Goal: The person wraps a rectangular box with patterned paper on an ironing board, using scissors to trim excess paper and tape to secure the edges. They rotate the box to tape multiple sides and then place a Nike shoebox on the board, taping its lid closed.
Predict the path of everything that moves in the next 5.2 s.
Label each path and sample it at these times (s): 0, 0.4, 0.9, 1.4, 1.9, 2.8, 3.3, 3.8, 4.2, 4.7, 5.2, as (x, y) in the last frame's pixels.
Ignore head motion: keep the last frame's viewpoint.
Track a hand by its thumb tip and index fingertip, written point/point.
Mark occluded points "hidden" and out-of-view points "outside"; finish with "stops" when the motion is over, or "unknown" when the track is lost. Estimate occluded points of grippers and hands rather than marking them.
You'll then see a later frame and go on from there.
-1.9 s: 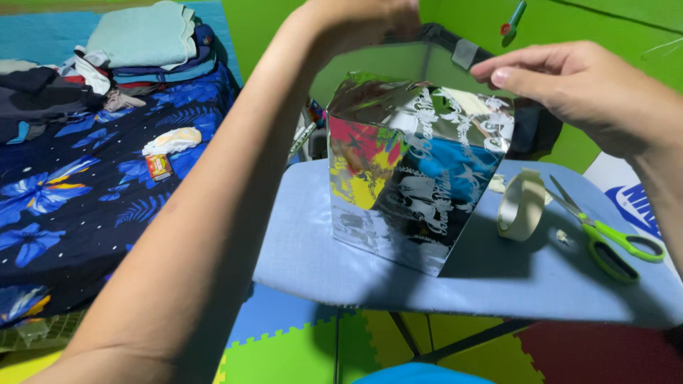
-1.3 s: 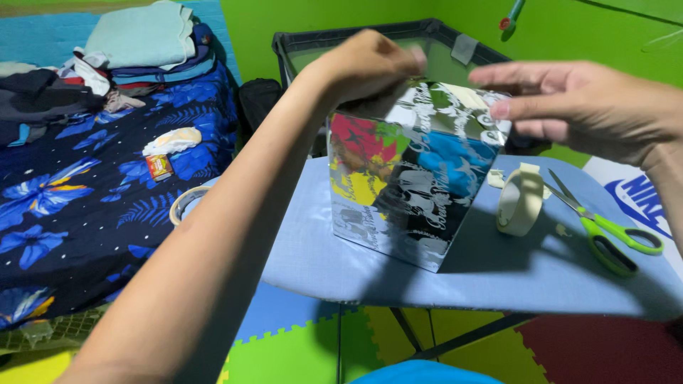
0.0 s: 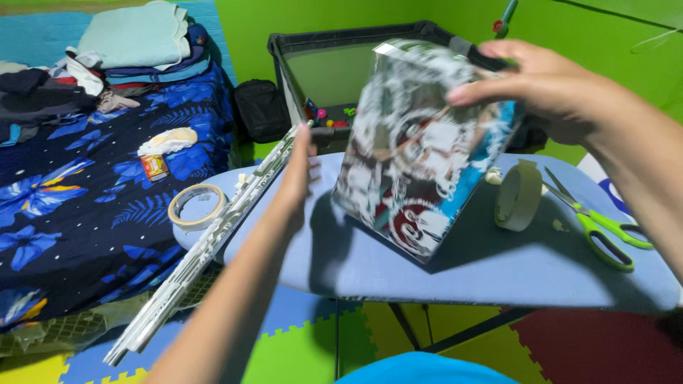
box wrapped in patterned foil paper: (418, 151) (387, 174) (381, 194) (382, 196) (380, 194) (338, 192) (344, 192) stops
thick masking tape roll: (518, 196) (518, 196) (518, 196) (518, 196) (518, 196) (518, 196) (518, 196) (531, 185) (533, 195) stops
crumpled masking tape scraps: (493, 175) (493, 175) (493, 175) (493, 175) (493, 175) (493, 175) (493, 175) (493, 175) (493, 175) (487, 173) (477, 167)
left hand: (304, 130)/(319, 148) (331, 173)/(335, 167) (332, 175)/(326, 196) (324, 166)/(336, 172) (299, 152)/(324, 175) (331, 189)/(285, 243) (302, 165)/(275, 146) (549, 215)/(514, 192) (513, 166)/(493, 176) (490, 179)/(490, 162) (475, 154)/(471, 156)
right hand: (459, 102)/(480, 57) (458, 150)/(449, 165) (442, 158)/(429, 178) (443, 160)/(443, 186) (437, 158)/(433, 180) (330, 132)/(319, 129) (422, 98)/(422, 84) (560, 224)/(554, 216) (551, 192)/(542, 178) (550, 187)/(541, 182) (550, 186)/(553, 180)

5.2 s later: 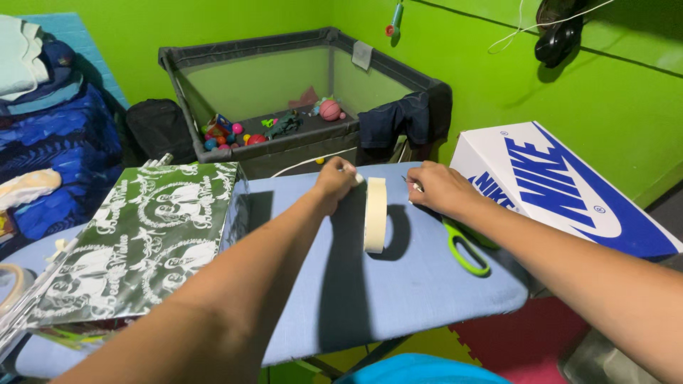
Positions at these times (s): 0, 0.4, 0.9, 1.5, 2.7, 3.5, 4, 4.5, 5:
box wrapped in patterned foil paper: (149, 243) (149, 243) (149, 243) (149, 243) (149, 243) (149, 243) (149, 243) (153, 262) (161, 199)
crumpled masking tape scraps: (357, 178) (349, 166) (366, 145) (302, 140) hidden hidden (50, 251) stops
left hand: (354, 165)/(353, 167) (346, 159)/(348, 167) (368, 135)/(375, 143) (307, 139)/(312, 132) (61, 232)/(36, 225) (104, 237)/(88, 224) (78, 225)/(83, 220) (135, 263)/(111, 227) (81, 197)/(135, 200)
right hand: (413, 194)/(415, 187) (409, 167)/(412, 165) (376, 143)/(376, 141) (313, 141)/(315, 131) (119, 180)/(131, 174) (63, 202)/(71, 197) (229, 151)/(232, 149) (245, 275)/(259, 232) (283, 156)/(280, 173)

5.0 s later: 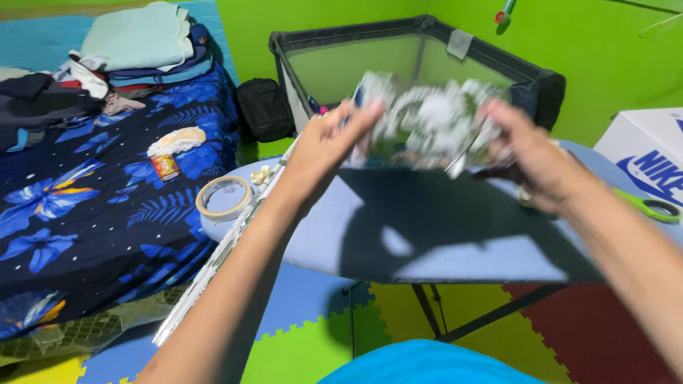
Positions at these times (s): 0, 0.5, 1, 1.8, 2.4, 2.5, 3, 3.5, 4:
box wrapped in patterned foil paper: (425, 124) (438, 148) (451, 147) (471, 151) (468, 152) (469, 152) (461, 151) (462, 154) (455, 157)
left hand: (374, 114)/(365, 134) (412, 95)/(374, 91) (471, 65)/(453, 62) (466, 69)/(441, 60) (463, 70)/(439, 56) (464, 68)/(437, 58) (459, 77)/(441, 64) (462, 72)/(440, 62) (451, 69)/(439, 62)
right hand: (491, 108)/(466, 128) (513, 60)/(495, 103) (513, 63)/(502, 89) (462, 66)/(460, 55) (468, 62)/(463, 50) (469, 62)/(464, 50) (470, 64)/(466, 53) (481, 75)/(489, 62) (470, 76)/(475, 70)

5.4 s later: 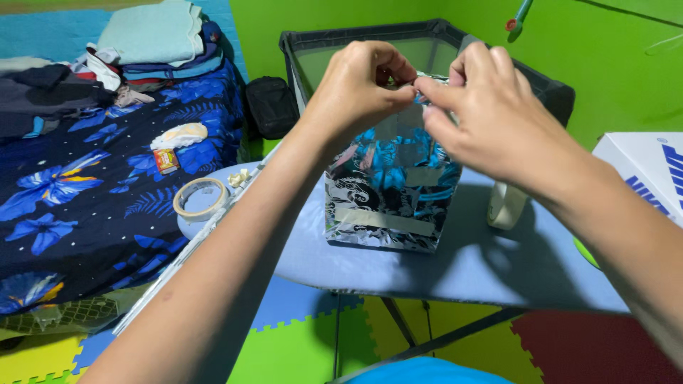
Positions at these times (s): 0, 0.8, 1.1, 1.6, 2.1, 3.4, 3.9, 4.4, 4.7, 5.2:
box wrapped in patterned foil paper: (393, 171) (391, 169) (393, 169) (393, 170) (397, 165) (394, 161) (409, 145) (392, 175) (392, 189) (342, 188)
left hand: (410, 91)/(406, 77) (411, 90)/(402, 79) (409, 94)/(407, 82) (415, 101)/(403, 79) (411, 90)/(394, 59) (410, 107)/(399, 76) (368, 128)/(367, 114) (338, 180)/(330, 169) (343, 175)/(347, 180) (301, 173)/(299, 185)
right hand: (438, 116)/(423, 89) (439, 126)/(424, 91) (442, 101)/(429, 77) (432, 103)/(425, 83) (440, 94)/(430, 77) (466, 72)/(450, 63) (482, 61)/(472, 108) (449, 215)/(451, 169) (466, 173)/(452, 174) (392, 173)/(366, 182)

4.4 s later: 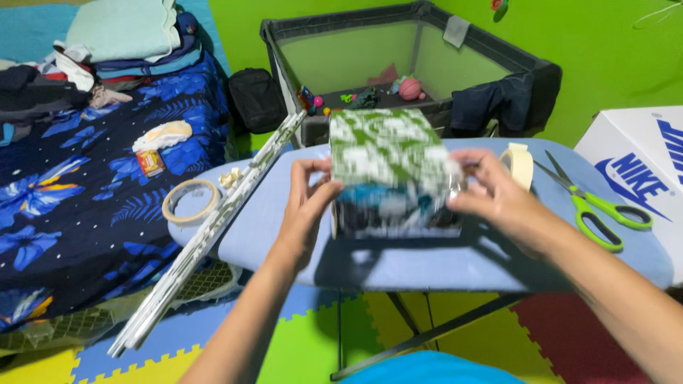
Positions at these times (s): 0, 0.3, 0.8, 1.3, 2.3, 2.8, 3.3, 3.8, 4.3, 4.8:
box wrapped in patterned foil paper: (392, 171) (390, 184) (338, 185) (330, 187) stops
thick masking tape roll: (516, 169) (516, 169) (516, 169) (421, 161) (321, 153) (316, 145) (312, 158) stops
green-handled scissors: (586, 203) (586, 203) (586, 203) (586, 203) (595, 206) (429, 157) (367, 173) (366, 159) stops
white and blue Nike shoebox: (638, 169) (638, 169) (638, 169) (638, 169) (638, 169) (638, 169) (638, 169) (638, 169) outside outside
left hand: (334, 178)/(325, 166) (338, 171)/(342, 176) (294, 171)/(293, 184) (285, 143)/(274, 125) (304, 141)/(296, 131) (295, 141)/(286, 132) (301, 115)/(280, 96) (601, 182)/(565, 154) outside/(634, 187) outside/(632, 156)
right hand: (448, 207)/(448, 160) (463, 164)/(449, 165) (388, 167)/(362, 177) (488, 151)/(517, 116) (569, 187)/(599, 186) (419, 143)/(434, 145) (358, 145)/(375, 138) outside outside outside

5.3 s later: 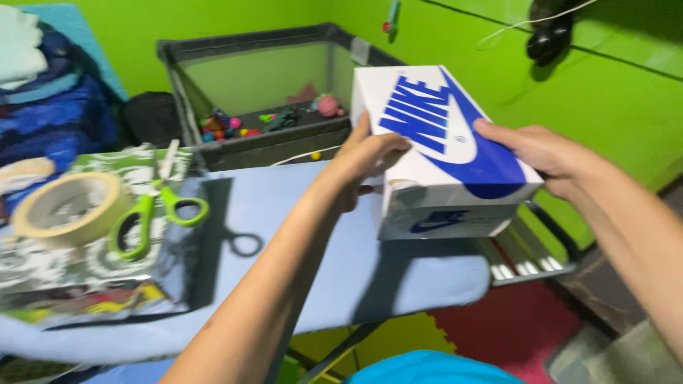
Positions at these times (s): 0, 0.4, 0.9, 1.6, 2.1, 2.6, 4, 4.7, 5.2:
white and blue Nike shoebox: (440, 151) (357, 161) (347, 171) (327, 174) (331, 164) (329, 169) (354, 175) (373, 171) (327, 188)
left hand: (406, 145)/(386, 114) (322, 166)/(304, 143) (374, 243)/(391, 177) (262, 206)/(269, 159) (258, 176)/(222, 160) (293, 191)/(246, 201) (278, 227)/(261, 227) outside outside
right hand: (481, 129)/(472, 153) (400, 106)/(388, 129) (395, 132)/(395, 143) (417, 81)/(429, 109) (426, 60)/(416, 83) (414, 106)/(413, 113) (458, 148)/(457, 149) (455, 171)/(459, 175) (212, 181)/(210, 166)

